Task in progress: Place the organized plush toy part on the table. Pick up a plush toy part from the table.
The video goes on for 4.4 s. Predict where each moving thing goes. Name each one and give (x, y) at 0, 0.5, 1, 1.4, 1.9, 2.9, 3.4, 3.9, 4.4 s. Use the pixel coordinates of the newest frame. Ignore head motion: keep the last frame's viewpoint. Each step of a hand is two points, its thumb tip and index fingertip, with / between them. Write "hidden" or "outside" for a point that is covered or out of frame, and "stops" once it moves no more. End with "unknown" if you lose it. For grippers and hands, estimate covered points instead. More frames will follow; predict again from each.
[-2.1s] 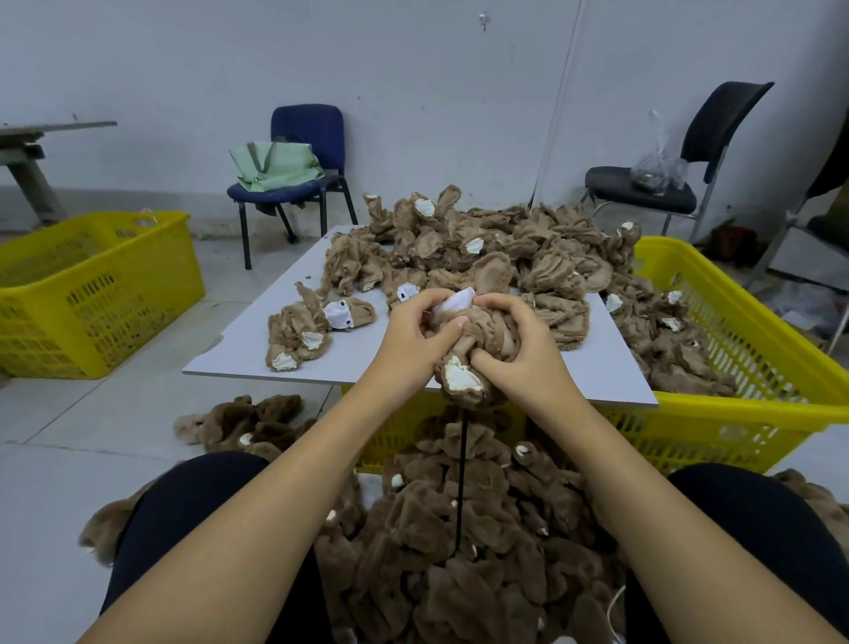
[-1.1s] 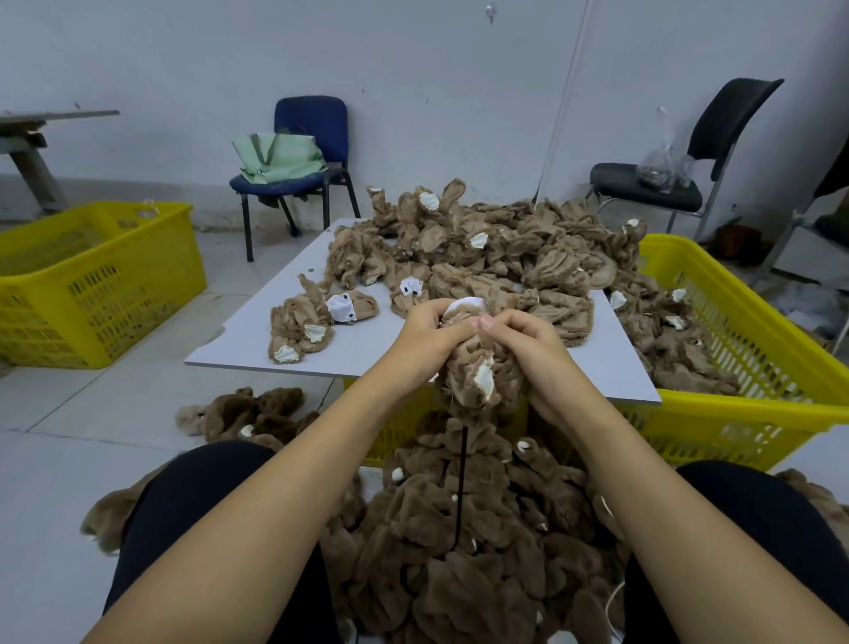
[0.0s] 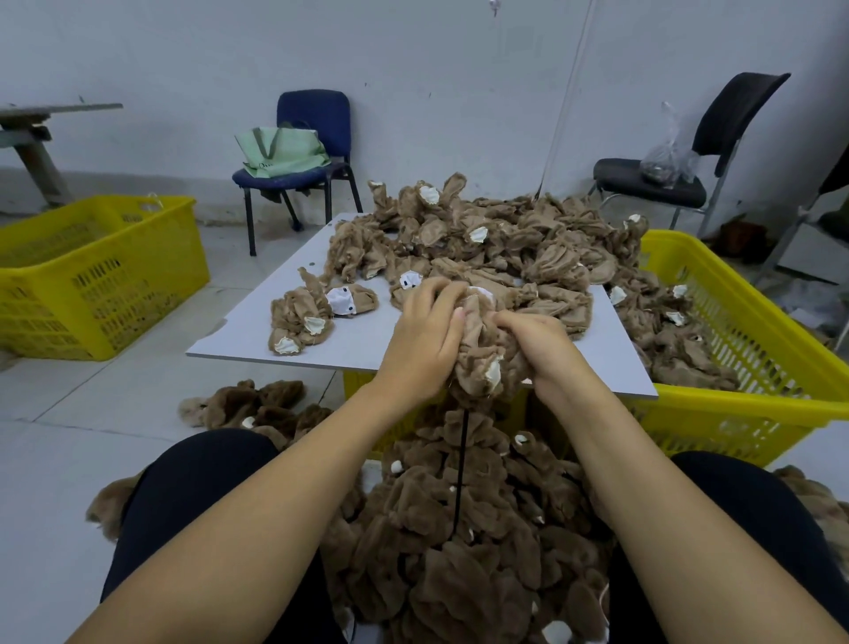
brown plush toy part: (480, 348) (496, 336) (458, 268) (464, 283) (450, 296) (454, 280) (454, 251) (452, 291) (449, 284)
left hand: (458, 309)/(465, 291) (464, 350)/(474, 311) (425, 257)/(440, 287) (467, 281)/(457, 275) (439, 278)/(449, 257) (441, 267)/(435, 295) (466, 268)/(453, 282) (458, 274)/(462, 283) (449, 267)/(451, 286)
right hand: (484, 321)/(478, 329) (550, 263)/(493, 293) (479, 290)/(494, 267) (484, 295)/(489, 286) (460, 286)/(464, 281) (451, 302)/(457, 281) (466, 287)/(465, 280) (461, 270)/(437, 289) (489, 270)/(492, 282)

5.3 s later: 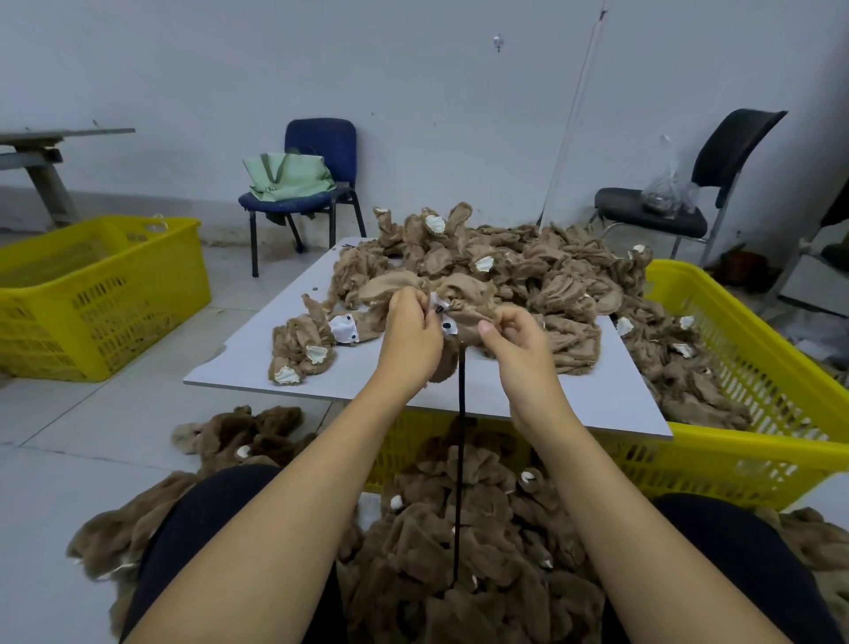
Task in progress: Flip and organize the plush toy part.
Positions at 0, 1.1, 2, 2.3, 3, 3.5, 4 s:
brown plush toy part: (454, 316) (465, 301) (475, 312) (485, 310) (482, 313) (471, 322) (469, 335)
left hand: (427, 303)/(426, 314) (452, 314)/(451, 308) (479, 358)/(460, 350) (474, 363)/(468, 355) (478, 346)/(477, 337) (486, 371)/(479, 346) (467, 351)/(463, 332)
right hand: (481, 325)/(482, 329) (470, 313)/(458, 308) (475, 348)/(469, 319) (469, 311)/(459, 324) (449, 370)/(444, 353) (493, 283)/(515, 341) (478, 296)/(498, 324)

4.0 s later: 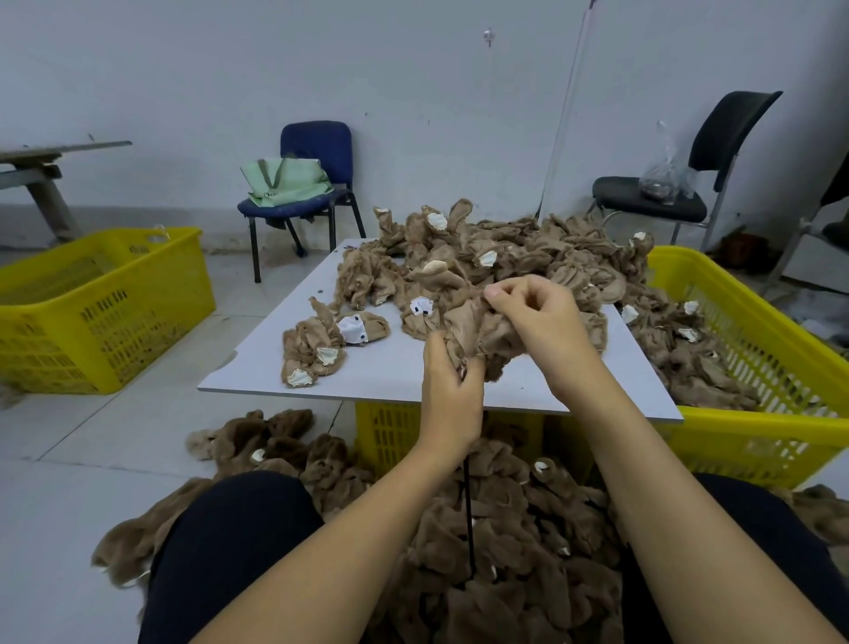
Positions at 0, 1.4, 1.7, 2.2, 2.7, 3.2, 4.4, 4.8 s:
brown plush toy part: (480, 329) (488, 351) (484, 355) (485, 358) (485, 358) (494, 360) (494, 373) (503, 373)
left hand: (479, 345)/(473, 326) (482, 307)/(482, 297) (475, 323)/(482, 320) (475, 337)/(477, 321) (479, 338)/(474, 332) (469, 316)/(469, 343) (471, 344)/(487, 342) (497, 344)/(503, 331)
right hand: (487, 290)/(508, 317) (458, 362)/(460, 311) (458, 361)/(476, 328) (461, 365)/(479, 323) (486, 336)/(481, 325) (481, 317)/(474, 323) (490, 335)/(481, 317) (501, 345)/(497, 328)

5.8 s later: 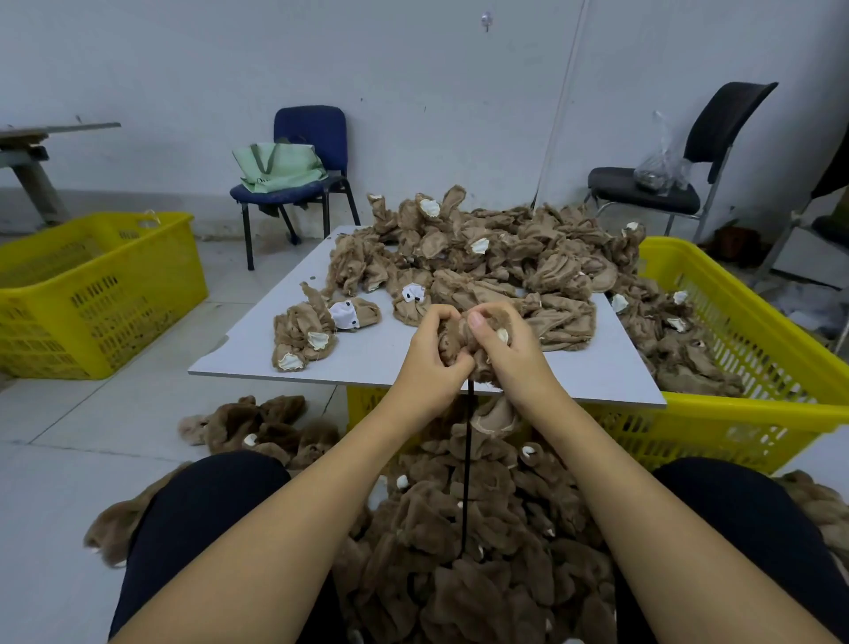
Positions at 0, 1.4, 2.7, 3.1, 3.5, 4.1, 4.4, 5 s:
brown plush toy part: (475, 348) (480, 340) (492, 346) (487, 346) (484, 349) stops
left hand: (467, 350)/(465, 326) (461, 351)/(461, 323) (471, 330)/(473, 296) (469, 318)/(478, 304) (466, 329)/(473, 310) (460, 304)/(460, 323) (453, 295)/(444, 330) (457, 307)/(466, 331)
right hand: (468, 313)/(464, 315) (465, 347)/(466, 316) (475, 299)/(469, 312) (479, 295)/(471, 316) (475, 313)/(476, 337) (463, 303)/(466, 305) (464, 305)/(449, 301) (473, 297)/(483, 296)

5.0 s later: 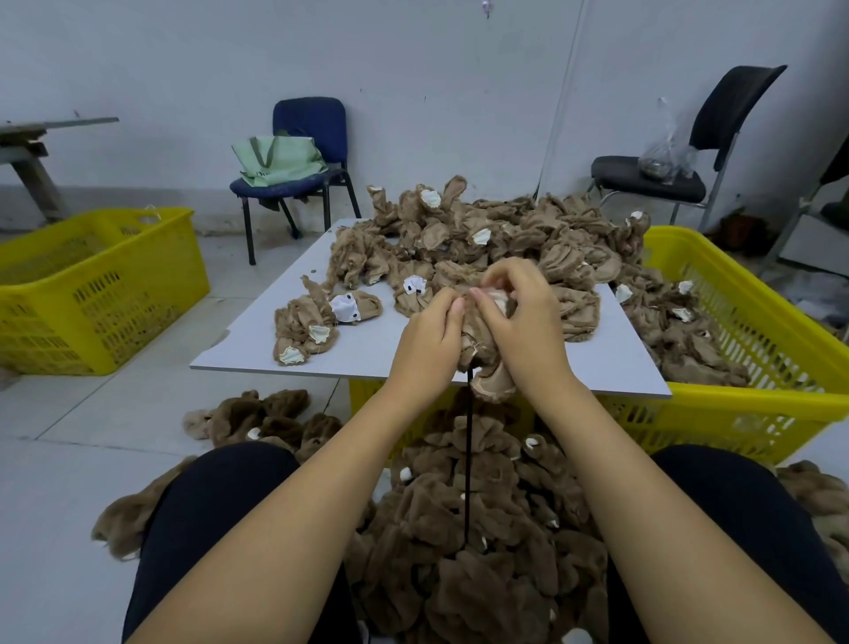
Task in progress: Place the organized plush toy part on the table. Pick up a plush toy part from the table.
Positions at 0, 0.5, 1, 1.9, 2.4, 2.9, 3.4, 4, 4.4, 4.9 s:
left hand: (458, 297)/(467, 322) (440, 295)/(451, 323) (472, 297)/(465, 325) (470, 305)/(458, 325) (493, 323)/(475, 307) (492, 327)/(473, 286) (483, 321)/(473, 295) (481, 325)/(469, 296) (477, 329)/(464, 296) (464, 303)/(453, 311)
right hand: (474, 287)/(484, 285) (463, 307)/(467, 315) (472, 305)/(472, 322) (480, 315)/(484, 324) (479, 297)/(481, 309) (487, 313)/(484, 292) (476, 298)/(501, 261) (478, 296)/(481, 296) (463, 288)/(446, 314) (469, 319)/(459, 290)

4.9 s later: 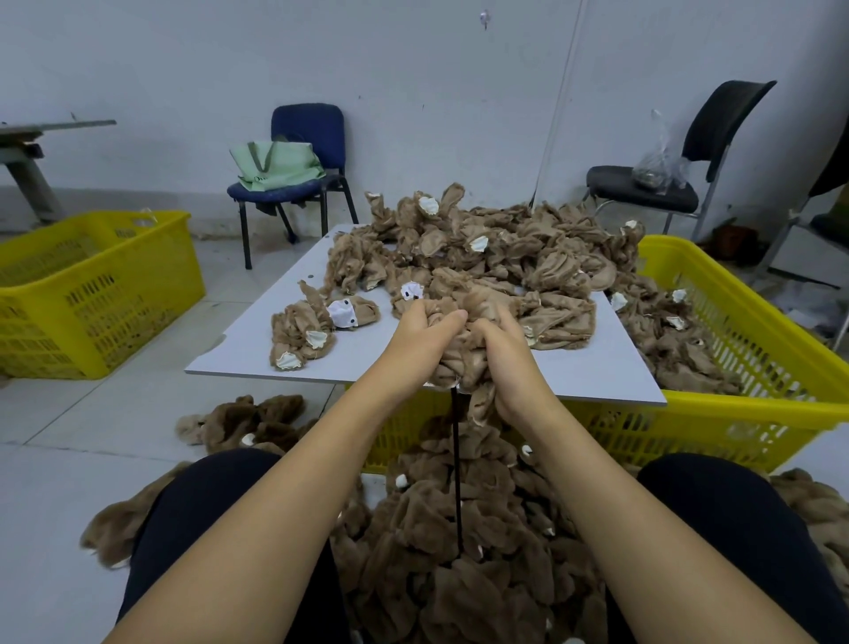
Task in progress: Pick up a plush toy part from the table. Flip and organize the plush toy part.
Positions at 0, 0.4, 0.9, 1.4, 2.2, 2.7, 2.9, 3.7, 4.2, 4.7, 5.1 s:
brown plush toy part: (467, 348) (473, 342) (475, 349) (473, 343) (473, 342) (474, 345) (473, 339) (470, 342) (474, 356) (477, 358) (481, 365)
left hand: (462, 310)/(452, 318) (475, 326)/(470, 283) (478, 335)/(479, 313) (462, 339)/(476, 321) (473, 343)/(461, 321) (461, 310)/(475, 305) (454, 318)/(459, 313) (453, 333)/(444, 328) (466, 349)/(462, 349) (468, 317)/(474, 309) (476, 341)/(466, 344)
right hand: (468, 326)/(458, 297) (475, 285)/(470, 294) (496, 301)/(469, 308) (489, 334)/(487, 312) (470, 322)/(467, 315) (471, 334)/(467, 319) (477, 332)/(467, 299) (472, 342)/(467, 324) (475, 329)/(466, 328) (473, 333)/(469, 348) (474, 333)/(472, 323)

